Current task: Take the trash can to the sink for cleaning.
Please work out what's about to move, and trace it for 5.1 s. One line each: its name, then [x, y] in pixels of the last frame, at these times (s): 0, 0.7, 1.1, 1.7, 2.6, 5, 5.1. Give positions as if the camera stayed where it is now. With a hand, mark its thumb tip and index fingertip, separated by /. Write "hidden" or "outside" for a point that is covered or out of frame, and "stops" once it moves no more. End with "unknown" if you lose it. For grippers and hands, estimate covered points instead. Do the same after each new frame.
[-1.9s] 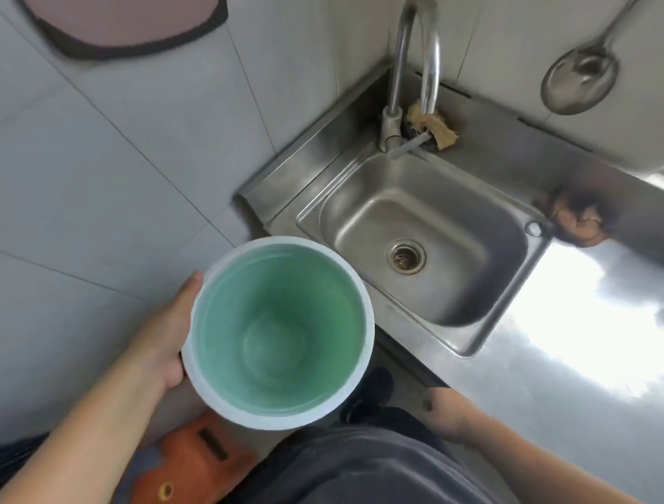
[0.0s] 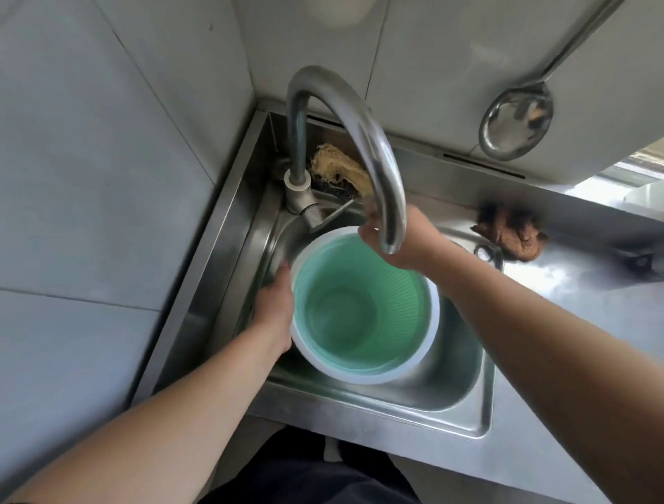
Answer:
left hand: [285, 262]/[304, 285] [284, 287]/[299, 298] stops

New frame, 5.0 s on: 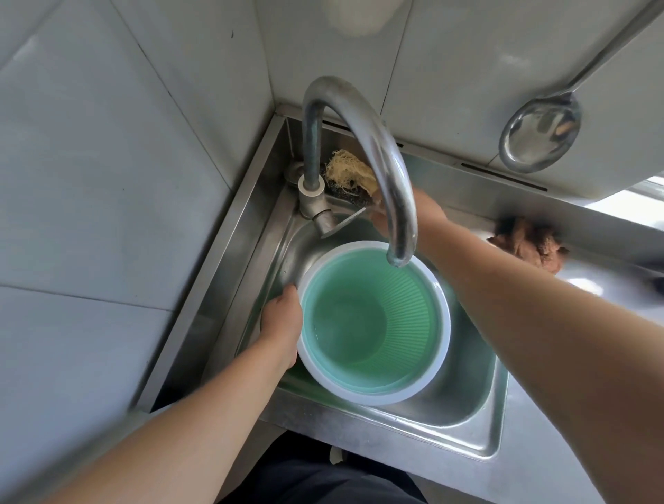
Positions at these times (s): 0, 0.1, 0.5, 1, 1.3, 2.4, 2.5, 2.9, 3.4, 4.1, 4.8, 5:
green trash can with white rim: hidden [373, 323] [371, 324] [394, 330] [412, 323] [438, 336] [428, 326] [433, 333] [432, 329] [416, 310] [440, 333] [424, 320]

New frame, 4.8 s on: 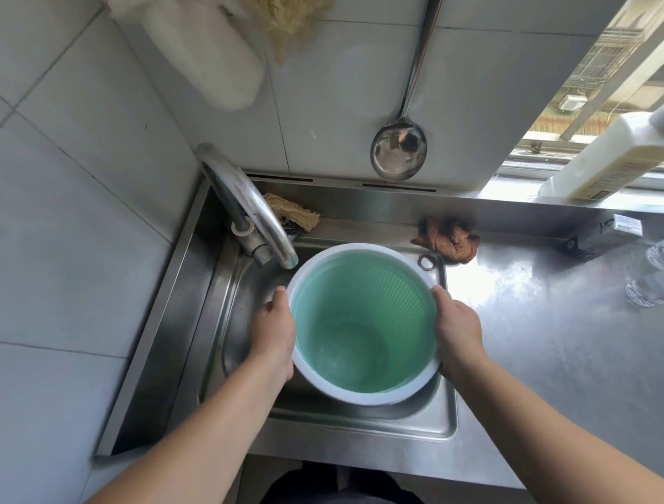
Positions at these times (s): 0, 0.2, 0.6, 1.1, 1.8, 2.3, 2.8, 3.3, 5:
green trash can with white rim: [364, 324] [348, 316] [354, 314] [361, 314] [353, 328] [356, 317] [358, 324] [400, 328] [464, 353]
left hand: [280, 288]/[298, 301] [266, 282]/[284, 297] [270, 288]/[291, 302] [274, 288]/[295, 299] [267, 301]/[289, 313] [269, 287]/[290, 298] [267, 295]/[293, 305] [289, 302]/[323, 314] [366, 354]/[374, 349]
right hand: [433, 288]/[423, 315] [417, 281]/[409, 309] [421, 274]/[412, 300] [427, 273]/[416, 297] [414, 283]/[405, 304] [422, 275]/[412, 296] [433, 290]/[427, 303] [484, 260]/[466, 253] [442, 239]/[444, 243]

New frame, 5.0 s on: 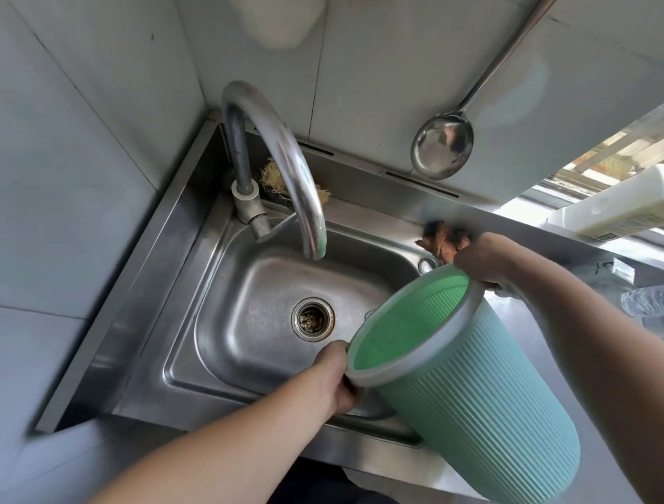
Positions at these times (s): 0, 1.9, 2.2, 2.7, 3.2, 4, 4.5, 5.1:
green trash can with white rim: [464, 374] [486, 391] [487, 396] [480, 402] [391, 320] [339, 316] stops
brown cleaning cloth: [444, 242] [444, 242] [444, 242] [444, 242] [444, 242] [444, 242] [445, 243] [458, 252]
left hand: [357, 354]/[368, 351] [376, 395]/[380, 391] [376, 402]/[379, 402] [368, 408]/[372, 406] [305, 309]/[321, 309] [261, 286]/[271, 293] [261, 288]/[282, 297] [263, 286]/[282, 297]
right hand: [466, 253]/[467, 257] [439, 245]/[443, 255] [433, 243]/[434, 258] [433, 254]/[433, 275] [432, 224]/[428, 234] [394, 299]/[411, 311] [430, 254]/[453, 242] [452, 253]/[449, 247]

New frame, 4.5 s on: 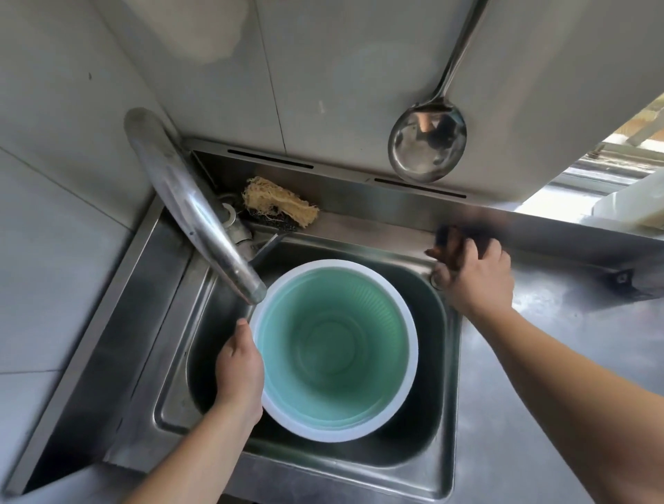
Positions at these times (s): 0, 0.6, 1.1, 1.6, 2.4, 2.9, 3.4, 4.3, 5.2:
green trash can with white rim: [333, 350] [335, 350] [332, 350] [333, 345] [332, 345] [326, 349] [330, 348] [330, 364] [335, 362]
brown cleaning cloth: [456, 253] [473, 262] [348, 333] [348, 296] [269, 339] [328, 395] [339, 315] [278, 376] [343, 327]
left hand: [243, 322]/[268, 330] [244, 320]/[268, 330] [243, 318]/[262, 328] [247, 315]/[265, 325] [246, 314]/[272, 324] [244, 307]/[267, 326] [251, 302]/[269, 333] [250, 312]/[267, 341] [255, 311]/[274, 324]
right hand: [441, 266]/[470, 249] [468, 262]/[466, 255] [361, 312]/[348, 319] [343, 277]/[334, 280] [264, 341]/[272, 347] [342, 401]/[343, 390] [362, 318]/[351, 296] [289, 376]/[282, 383] [324, 321]/[349, 325]

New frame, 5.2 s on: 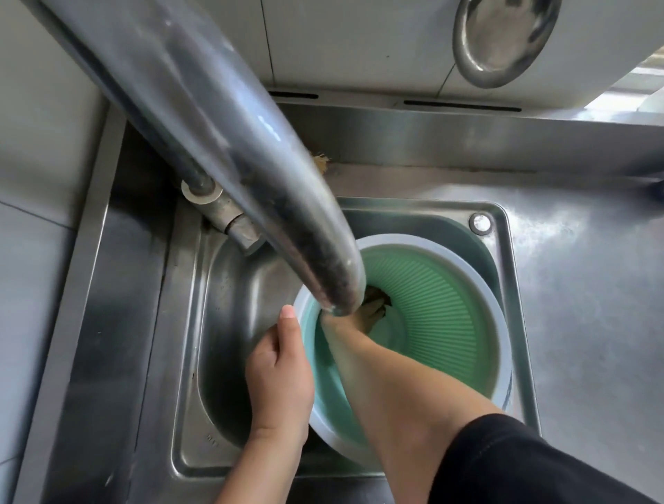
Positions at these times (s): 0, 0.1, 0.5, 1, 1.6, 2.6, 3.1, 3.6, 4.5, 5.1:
green trash can with white rim: [402, 348] [402, 347] [400, 347] [399, 352] [408, 343] [413, 346] [413, 353] [415, 350] [421, 363] [419, 362]
brown cleaning cloth: [376, 299] [367, 304] [334, 323] [350, 362] [382, 309] [360, 304] [352, 360] [365, 312] [349, 353] [360, 413]
left hand: [281, 305]/[308, 317] [281, 305]/[308, 311] [282, 304]/[309, 316] [283, 299]/[300, 347] [298, 290]/[318, 334] [305, 290]/[318, 329] [306, 286]/[312, 335] [307, 286]/[321, 318] [315, 292]/[322, 340] [310, 293]/[326, 339]

